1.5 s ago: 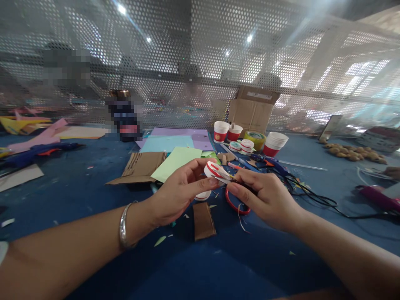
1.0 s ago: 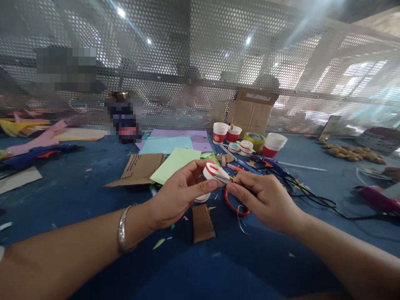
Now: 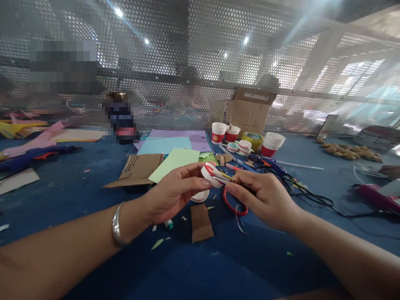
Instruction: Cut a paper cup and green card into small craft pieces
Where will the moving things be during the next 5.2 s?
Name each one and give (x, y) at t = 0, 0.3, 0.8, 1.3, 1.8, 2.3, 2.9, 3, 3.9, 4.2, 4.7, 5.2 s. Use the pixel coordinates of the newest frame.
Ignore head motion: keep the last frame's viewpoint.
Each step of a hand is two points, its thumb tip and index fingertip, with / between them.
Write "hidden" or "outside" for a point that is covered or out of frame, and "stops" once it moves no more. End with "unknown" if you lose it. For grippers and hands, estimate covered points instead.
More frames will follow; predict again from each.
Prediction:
small metal scissors: (226, 181) (226, 183) (228, 180) (225, 182) (227, 180) (227, 182) (226, 181) (226, 181) (228, 185) (228, 183) (229, 184) (233, 169)
left hand: (215, 183)/(220, 170) (219, 188)/(224, 173) (220, 185)/(217, 172) (217, 185)/(210, 166) (215, 178)/(210, 164) (218, 183)/(209, 166) (217, 182)/(201, 163) (218, 184)/(202, 165) (224, 190)/(208, 175) (222, 188)/(205, 171) (223, 189)/(205, 171) (222, 188)/(208, 167)
right hand: (226, 184)/(242, 198) (226, 185)/(242, 199) (228, 184)/(246, 199) (225, 186)/(239, 199) (228, 183)/(242, 198) (226, 185)/(243, 199) (226, 185)/(242, 199) (226, 185)/(243, 200) (223, 188)/(239, 200) (225, 188)/(240, 199) (226, 188)/(242, 200) (232, 172)/(244, 189)

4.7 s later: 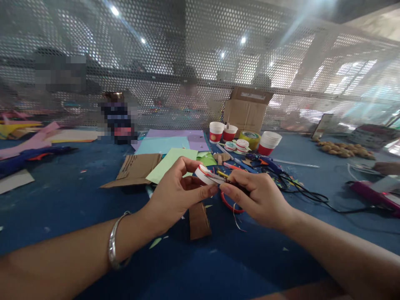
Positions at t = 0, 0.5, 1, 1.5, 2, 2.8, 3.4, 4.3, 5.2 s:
white paper cup base with red rim: (206, 176) (207, 174) (214, 179) (214, 189) (206, 169) (172, 142) (185, 152) (204, 177) (206, 181)
shallow white and red paper cup base: (197, 196) (197, 196) (197, 196) (197, 196) (197, 196) (197, 191) (216, 172) (211, 176) (208, 179)
small metal scissors: (225, 182) (229, 167) (228, 167) (239, 164) (233, 168) (208, 194) (231, 162) (223, 176) (224, 184)
left hand: (219, 187)/(201, 170) (218, 186)/(204, 166) (220, 195)/(216, 164) (209, 203)/(223, 179) (209, 181)/(204, 162) (181, 146)/(170, 138) (192, 154)/(187, 148) (211, 193)/(212, 165) (214, 184)/(217, 169)
right hand: (222, 185)/(238, 197) (228, 170)/(240, 186) (222, 173)/(228, 180) (229, 168)/(233, 174) (223, 171)/(228, 177) (207, 202)/(203, 196) (224, 168)/(230, 172) (214, 186)/(215, 188) (213, 190)/(214, 192)

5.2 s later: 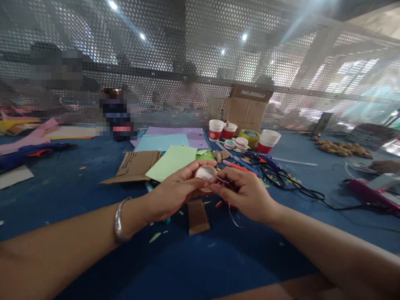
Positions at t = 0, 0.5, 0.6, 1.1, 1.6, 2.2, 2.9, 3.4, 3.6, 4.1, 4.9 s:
white paper cup base with red rim: (205, 178) (205, 177) (205, 177) (207, 175) (209, 175) (210, 179) (210, 183) (212, 184) (206, 178) (195, 165) (201, 172)
shallow white and red paper cup base: (206, 174) (206, 183) (206, 183) (210, 181) (213, 178) (216, 181) (212, 187) (216, 188) (212, 180) (202, 165) (207, 173)
small metal scissors: (223, 180) (225, 173) (225, 173) (224, 169) (225, 169) (227, 168) (220, 176) (221, 175) (225, 170) (217, 173) (217, 182)
left hand: (212, 180)/(216, 165) (211, 188)/(214, 158) (212, 188)/(214, 160) (214, 180)/(223, 166) (220, 187)/(222, 166) (222, 194)/(215, 166) (211, 191)/(212, 189) (221, 194)/(208, 188) (216, 194)/(201, 188) (205, 177)/(194, 175) (207, 184)/(198, 185)
right hand: (212, 186)/(212, 188) (215, 180)/(214, 173) (214, 182)/(212, 173) (218, 175)/(215, 169) (219, 178)/(215, 168) (224, 179)/(219, 167) (218, 189)/(217, 176) (217, 187)/(215, 175) (218, 180)/(218, 169) (217, 177)/(226, 188) (216, 185)/(232, 199)

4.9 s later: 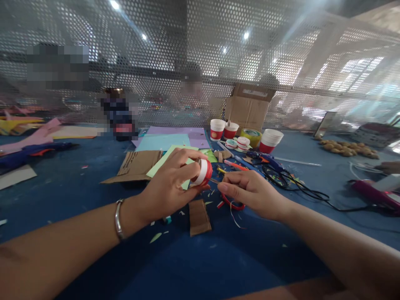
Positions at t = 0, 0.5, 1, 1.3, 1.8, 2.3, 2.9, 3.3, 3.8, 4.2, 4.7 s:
white paper cup base with red rim: (202, 172) (199, 169) (213, 183) (213, 185) (198, 163) (202, 168) stops
shallow white and red paper cup base: (208, 173) (204, 170) (216, 188) (217, 189) (204, 165) (208, 170) stops
small metal scissors: (218, 182) (222, 174) (226, 167) (226, 167) (219, 173) (218, 180) (217, 184) stops
left hand: (208, 184)/(199, 185) (207, 179)/(197, 183) (220, 193)/(211, 189) (220, 203)/(210, 190) (206, 176)/(198, 174) (206, 180)/(198, 181) (208, 183)/(197, 184) (207, 184)/(199, 185) (204, 181)/(200, 182) (207, 183)/(200, 184) (200, 181)/(197, 183)
right hand: (217, 185)/(233, 199) (223, 175)/(234, 189) (216, 182)/(228, 178) (216, 181)/(231, 180) (219, 176)/(234, 190) (215, 183)/(233, 196) (216, 184)/(236, 198) (216, 183)/(236, 198) (216, 184)/(235, 198) (217, 185)/(234, 200) (215, 187)/(233, 201)

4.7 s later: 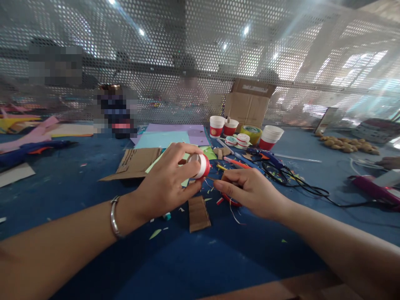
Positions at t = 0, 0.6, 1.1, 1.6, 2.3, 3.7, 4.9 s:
white paper cup base with red rim: (199, 166) (196, 162) (202, 168) (202, 169) (203, 167) (203, 168) (200, 186)
shallow white and red paper cup base: (206, 167) (202, 163) (208, 170) (209, 170) (209, 169) (210, 169) (203, 195)
small metal scissors: (216, 182) (217, 175) (218, 175) (218, 176) (221, 171) (220, 178) (220, 181)
left hand: (199, 178)/(196, 179) (201, 173)/(192, 175) (201, 180)/(198, 181) (203, 180)/(195, 182) (204, 179)/(197, 182) (197, 178)/(198, 184) (211, 189)/(210, 192)
right hand: (214, 183)/(232, 197) (216, 178)/(239, 191) (217, 175)/(239, 191) (217, 177)/(240, 190) (221, 173)/(241, 187) (219, 178)/(243, 194) (214, 188)/(219, 196)

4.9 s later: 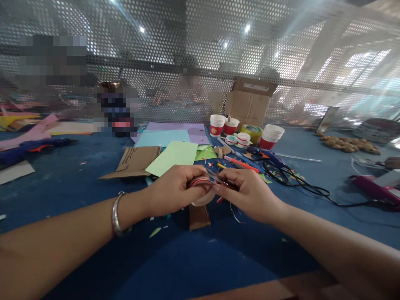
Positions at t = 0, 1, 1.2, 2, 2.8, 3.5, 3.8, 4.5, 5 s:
white paper cup base with red rim: (201, 185) (202, 193) (203, 195) (202, 171) (207, 181) stops
shallow white and red paper cup base: (203, 194) (201, 200) (203, 203) (206, 177) (210, 189) (208, 191) (208, 192) (207, 194) (206, 195)
left hand: (212, 188)/(210, 191) (220, 199)/(209, 198) (220, 199)/(210, 199) (214, 173)/(209, 174) (217, 184)/(213, 187) (214, 187)/(210, 191) (216, 186)/(210, 189) (219, 188)/(207, 192) (218, 191)/(203, 192)
right hand: (214, 187)/(219, 195) (214, 192)/(221, 198) (216, 193)/(223, 201) (222, 175)/(233, 188) (217, 187)/(234, 194) (216, 188)/(234, 196) (217, 187)/(234, 198) (214, 186)/(234, 198) (213, 185)/(232, 200)

